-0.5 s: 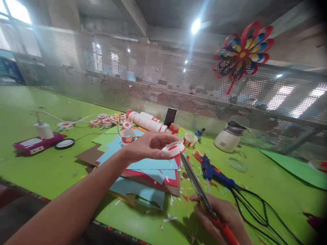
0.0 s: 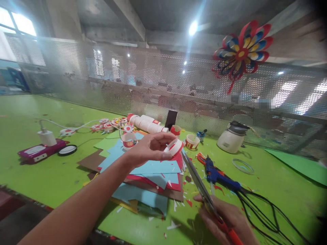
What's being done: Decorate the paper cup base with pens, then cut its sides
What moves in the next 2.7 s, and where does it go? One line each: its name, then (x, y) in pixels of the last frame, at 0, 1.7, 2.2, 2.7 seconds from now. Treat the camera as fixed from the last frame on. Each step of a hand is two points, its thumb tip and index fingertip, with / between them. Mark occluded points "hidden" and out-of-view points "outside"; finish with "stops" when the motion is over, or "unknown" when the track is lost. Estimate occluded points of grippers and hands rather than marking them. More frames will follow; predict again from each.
red and white paper cup base: (174, 148) (183, 152) (183, 151) (181, 150)
left hand: (174, 160)/(180, 142) (187, 165)/(182, 143) (188, 164)/(183, 144) (187, 161)/(185, 142)
right hand: (202, 209)/(195, 202) (207, 204)/(199, 198) (207, 207)/(199, 206) (204, 207)/(197, 207)

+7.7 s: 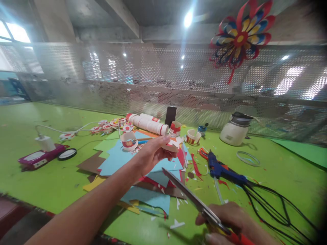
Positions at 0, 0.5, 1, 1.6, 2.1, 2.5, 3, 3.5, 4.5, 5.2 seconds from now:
red and white paper cup base: (171, 146) (178, 143) (180, 152) (177, 146) (175, 143) (176, 144) (176, 144) (177, 145) stops
large red-handled scissors: hidden hidden hidden (214, 196) (212, 193) (211, 190) (211, 190) (212, 191) (214, 192) (213, 189)
left hand: (172, 137)/(175, 148) (176, 151)/(181, 137) (183, 161)/(185, 145) (181, 156)/(181, 135) (178, 150)/(178, 131) (176, 152)/(179, 133) (177, 153)/(179, 132) stops

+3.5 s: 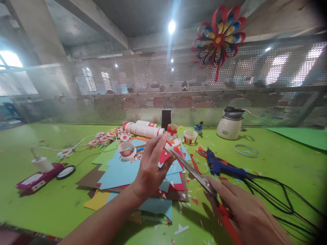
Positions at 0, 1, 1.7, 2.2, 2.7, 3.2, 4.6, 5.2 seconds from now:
large red-handled scissors: (211, 190) (211, 190) (210, 187) (211, 187) (211, 187) (215, 189) (209, 181) (210, 181)
right hand: (217, 200)/(204, 180) (213, 201)/(205, 180) (217, 195)/(206, 177) (217, 197)/(206, 182) (214, 195)/(203, 181) (211, 196)/(207, 195) (223, 193)/(205, 172) (226, 195)/(210, 176)

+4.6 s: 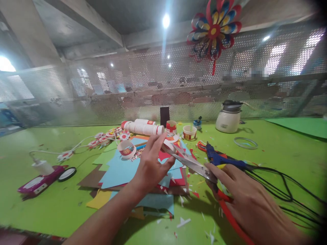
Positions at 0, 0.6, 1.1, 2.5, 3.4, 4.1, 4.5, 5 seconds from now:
left hand: (170, 154)/(168, 133) (172, 155)/(170, 134) (174, 155)/(170, 133) (176, 155)/(170, 133) (176, 156)/(171, 134) (175, 155)/(171, 133) (176, 157)/(172, 135) (178, 156)/(173, 135)
right hand: (223, 185)/(205, 166) (226, 187)/(210, 170) (226, 185)/(210, 168) (224, 187)/(209, 172) (224, 187)/(208, 173) (223, 187)/(207, 170) (223, 188)/(209, 174) (221, 190)/(205, 175)

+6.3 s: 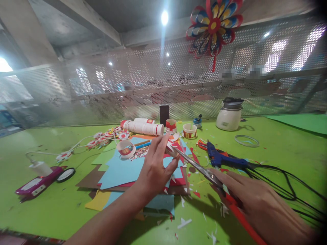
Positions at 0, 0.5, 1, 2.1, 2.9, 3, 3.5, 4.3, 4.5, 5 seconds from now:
red and white paper cup base: (171, 149) (171, 149) (171, 147) (204, 179) (201, 177) (201, 177) (203, 180) (193, 168) (190, 165) (167, 145)
large red-handled scissors: (213, 178) (214, 180) (218, 182) (232, 165) (236, 164) (232, 165) (233, 167) (232, 168) (236, 164) (220, 180)
left hand: (176, 155)/(171, 134) (175, 156)/(172, 133) (177, 155)/(171, 139) (204, 197)/(212, 168) (203, 193)/(208, 165) (202, 193)/(208, 166) (204, 195)/(209, 168) (199, 180)/(197, 160) (193, 176)/(194, 155) (166, 154)/(170, 132)
right hand: (224, 190)/(207, 174) (219, 191)/(206, 183) (214, 189)/(209, 191) (216, 183)/(210, 162) (220, 180)/(214, 162) (218, 181)/(212, 162) (217, 180)/(212, 165) (221, 181)/(214, 170) (223, 179)/(216, 162) (212, 192)/(206, 180)

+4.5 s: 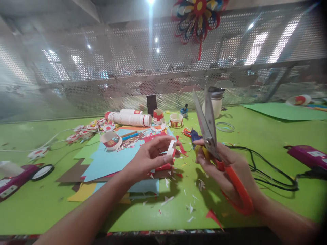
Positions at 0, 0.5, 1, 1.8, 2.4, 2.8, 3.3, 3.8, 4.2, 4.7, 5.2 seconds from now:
red and white paper cup base: (171, 150) (148, 133) (147, 131) (149, 133) stops
large red-handled scissors: (211, 146) (197, 161) (196, 168) (193, 166) stops
left hand: (174, 159)/(176, 141) (147, 141)/(152, 119) (147, 141)/(152, 121) (148, 142)/(153, 123) (148, 141)/(153, 124) stops
right hand: (200, 160)/(195, 145) (190, 171)/(186, 162) (189, 180)/(183, 166) stops

